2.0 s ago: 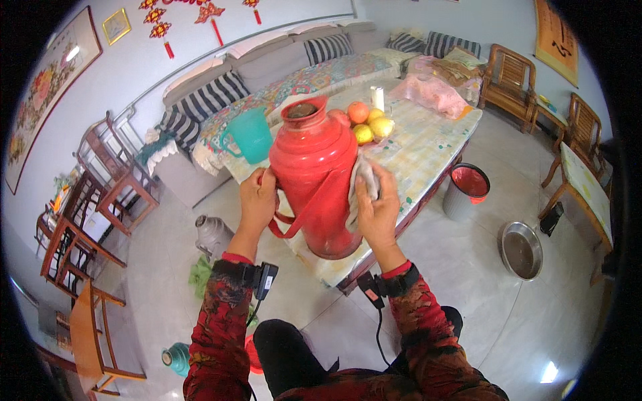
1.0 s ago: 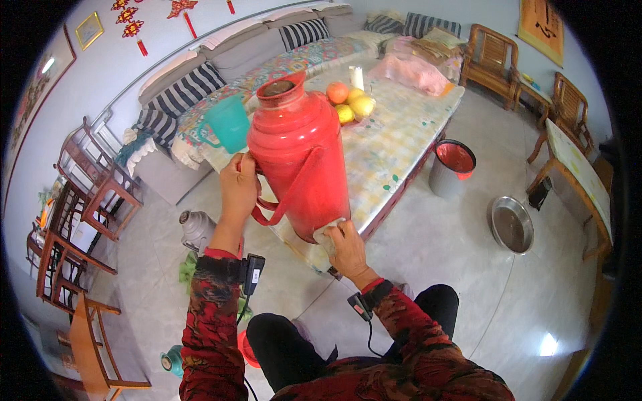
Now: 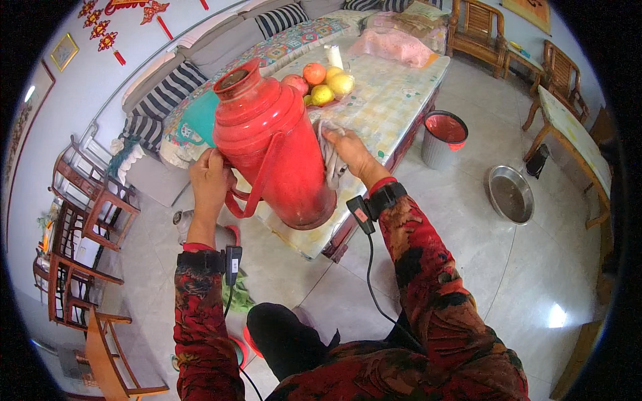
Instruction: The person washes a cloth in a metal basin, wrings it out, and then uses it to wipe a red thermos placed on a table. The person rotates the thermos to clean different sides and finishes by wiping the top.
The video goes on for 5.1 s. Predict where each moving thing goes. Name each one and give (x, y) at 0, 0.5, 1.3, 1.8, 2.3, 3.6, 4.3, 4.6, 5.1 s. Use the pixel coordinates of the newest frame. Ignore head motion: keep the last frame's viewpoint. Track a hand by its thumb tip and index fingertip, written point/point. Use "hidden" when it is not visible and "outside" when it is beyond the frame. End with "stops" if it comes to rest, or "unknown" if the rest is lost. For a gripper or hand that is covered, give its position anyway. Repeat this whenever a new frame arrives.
red thermos: (275, 150) (273, 152) (254, 161) (258, 159) (258, 161) (257, 157) (258, 158) (259, 155) (263, 154)
grey-white wiping cloth: (329, 148) (332, 172) (300, 119) (328, 186) (329, 185) (325, 213) (317, 222) (327, 202) (326, 214)
left hand: (216, 148)/(227, 158) (208, 141)/(224, 146) (202, 137)/(205, 129) (204, 140)/(210, 133) (204, 141)/(210, 134) (205, 137)/(207, 128) (199, 139)/(201, 135) (200, 138)/(203, 133) (203, 135)/(207, 134)
right hand: (323, 130)/(318, 133) (325, 166)/(325, 155) (304, 132)/(305, 117) (321, 164)/(323, 166) (322, 163)/(320, 165) (327, 216)/(328, 209) (325, 209)/(332, 209) (330, 184)/(336, 179) (325, 206)/(334, 198)

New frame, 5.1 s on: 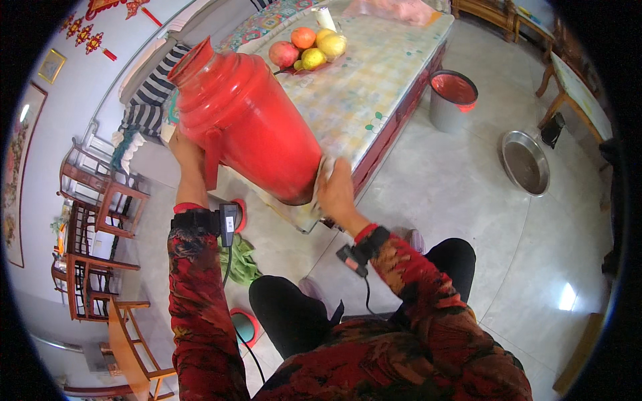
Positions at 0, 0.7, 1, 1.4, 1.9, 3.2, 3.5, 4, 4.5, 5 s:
red thermos: (249, 126) (252, 125) (255, 125) (254, 122) (252, 120) (259, 109) (261, 107) (261, 111) (258, 107) (255, 111)
grey-white wiping cloth: (321, 182) (330, 169) (326, 207) (327, 202) (335, 187) (336, 160) (317, 190) (334, 172) (282, 201) (297, 209)
left hand: (184, 117)/(189, 114) (185, 117)/(190, 114) (185, 117)/(193, 114) (184, 117)/(195, 115) (182, 113)/(195, 115) (196, 111)/(212, 123) (198, 110)/(212, 123) (203, 109)/(214, 119) (205, 104)/(219, 112) (272, 207)/(274, 201)
right hand: (320, 175)/(329, 165) (329, 155)/(333, 154) (318, 192)/(328, 186) (325, 188)/(332, 184) (331, 170)/(337, 166) (331, 147)/(338, 142) (319, 165)/(333, 157) (326, 160)/(335, 156) (283, 197)/(284, 183) (307, 186)/(292, 185)

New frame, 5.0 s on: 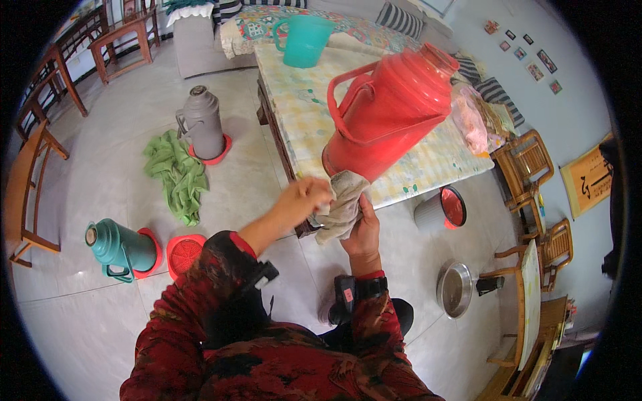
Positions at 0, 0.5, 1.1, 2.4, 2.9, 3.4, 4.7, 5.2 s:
grey-white wiping cloth: (340, 205) (324, 210) (302, 200) (343, 145) (347, 172) (323, 173) (329, 162) (337, 179)
left hand: (328, 187)/(326, 183) (327, 208)/(322, 196) (299, 186)/(290, 178) (343, 147)/(336, 128) (361, 186)/(339, 164) (334, 153)/(331, 150) (330, 178)/(327, 160) (335, 198)/(333, 185)
right hand: (362, 196)/(347, 183) (343, 206)/(346, 198) (367, 143)/(367, 128) (339, 88)/(358, 93) (342, 85)/(355, 91) stops

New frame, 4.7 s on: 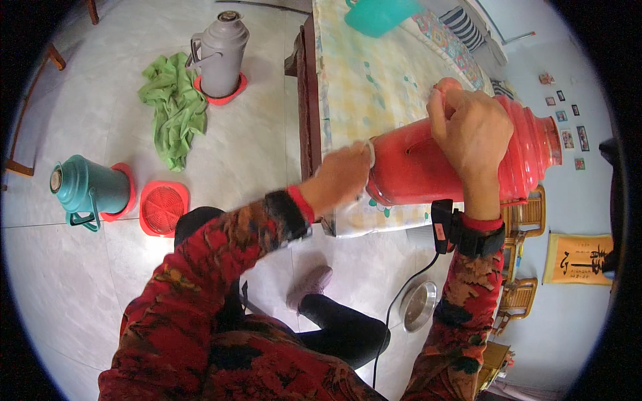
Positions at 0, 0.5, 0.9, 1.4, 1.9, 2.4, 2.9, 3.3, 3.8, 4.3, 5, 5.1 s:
red thermos: (456, 155) (453, 155) (454, 156) (463, 156) (461, 154) (461, 154) (464, 146) (464, 147) (466, 146) (472, 150) stops
grey-white wiping cloth: (365, 160) (366, 183) (353, 207) (365, 172) (363, 244) (382, 243) (407, 208) (396, 206) (417, 195) (392, 179) (449, 163) (418, 171)
left hand: (359, 180)/(363, 156) (357, 204)/(359, 188) (369, 183)/(358, 180) (370, 196)/(366, 176) (356, 262)/(375, 229) (374, 167)/(371, 159) (473, 98)/(451, 111) (471, 87)/(441, 111) (472, 101)/(446, 114) (483, 112)/(456, 125) (487, 119)/(458, 124) (486, 118)/(458, 125)
right hand: (438, 93)/(453, 110) (439, 91)/(452, 107) (440, 92)/(452, 107) (434, 100)/(442, 95) (361, 252)/(377, 231) (400, 227)/(401, 225) (400, 199)/(411, 203) (390, 198)/(404, 197) (405, 194)/(423, 194) (389, 194)/(394, 170) (430, 190)/(446, 165) (407, 191)/(418, 166)

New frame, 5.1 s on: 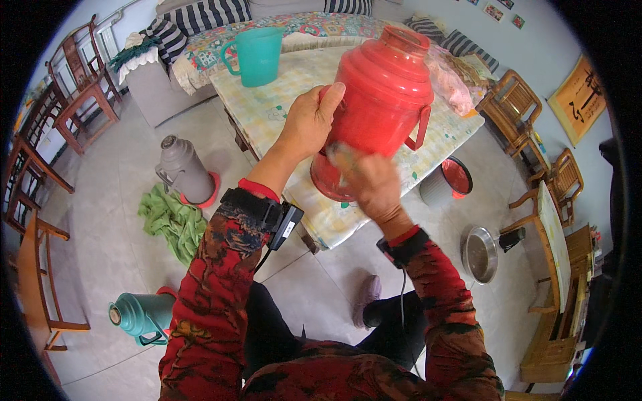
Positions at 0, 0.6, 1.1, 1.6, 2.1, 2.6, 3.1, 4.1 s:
red thermos: (373, 110) (368, 115) (363, 109) (363, 112) (362, 112) (357, 113) (364, 115) (363, 115)
grey-white wiping cloth: (343, 160) (390, 208) (367, 176) (346, 200) (362, 176) (359, 189) (359, 181) (361, 186)
left hand: (340, 86)/(336, 106) (333, 84)/(330, 108) (315, 76)/(314, 107) (318, 71)/(317, 98) (318, 70)/(315, 91) (309, 66)/(311, 86) (312, 66)/(314, 95) (309, 67)/(315, 94)
right hand: (349, 180)/(337, 158) (389, 198)/(391, 197) (372, 170)/(371, 165) (351, 200)/(353, 201) (370, 172)/(366, 168) (368, 181)/(366, 179) (366, 174)/(362, 167) (365, 185)/(367, 175)

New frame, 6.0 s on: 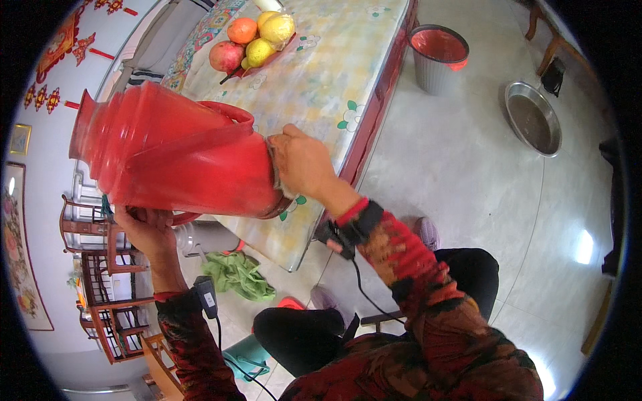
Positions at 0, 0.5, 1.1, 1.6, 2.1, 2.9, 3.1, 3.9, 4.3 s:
red thermos: (183, 155) (183, 156) (186, 157) (180, 161) (175, 172) (158, 183) (158, 183) (161, 185) (174, 171)
grey-white wiping cloth: (278, 170) (278, 175) (296, 165) (287, 198) (297, 241) (273, 288) (267, 290) (263, 284) (269, 275)
left hand: (111, 198)/(135, 197) (116, 197)/(137, 201) (114, 201)/(134, 193) (114, 195)/(137, 197) (123, 187)/(146, 203) (240, 279)/(253, 266) (237, 284)/(251, 270) (232, 275)/(245, 261) (239, 264)/(253, 251)
right hand: (280, 157)/(275, 148) (286, 165)/(287, 161) (288, 150)/(288, 146) (286, 207)/(292, 193) (298, 230)/(283, 219) (213, 251)/(218, 222) (166, 221)/(167, 187) (155, 173)/(179, 211) (176, 135)/(216, 193)

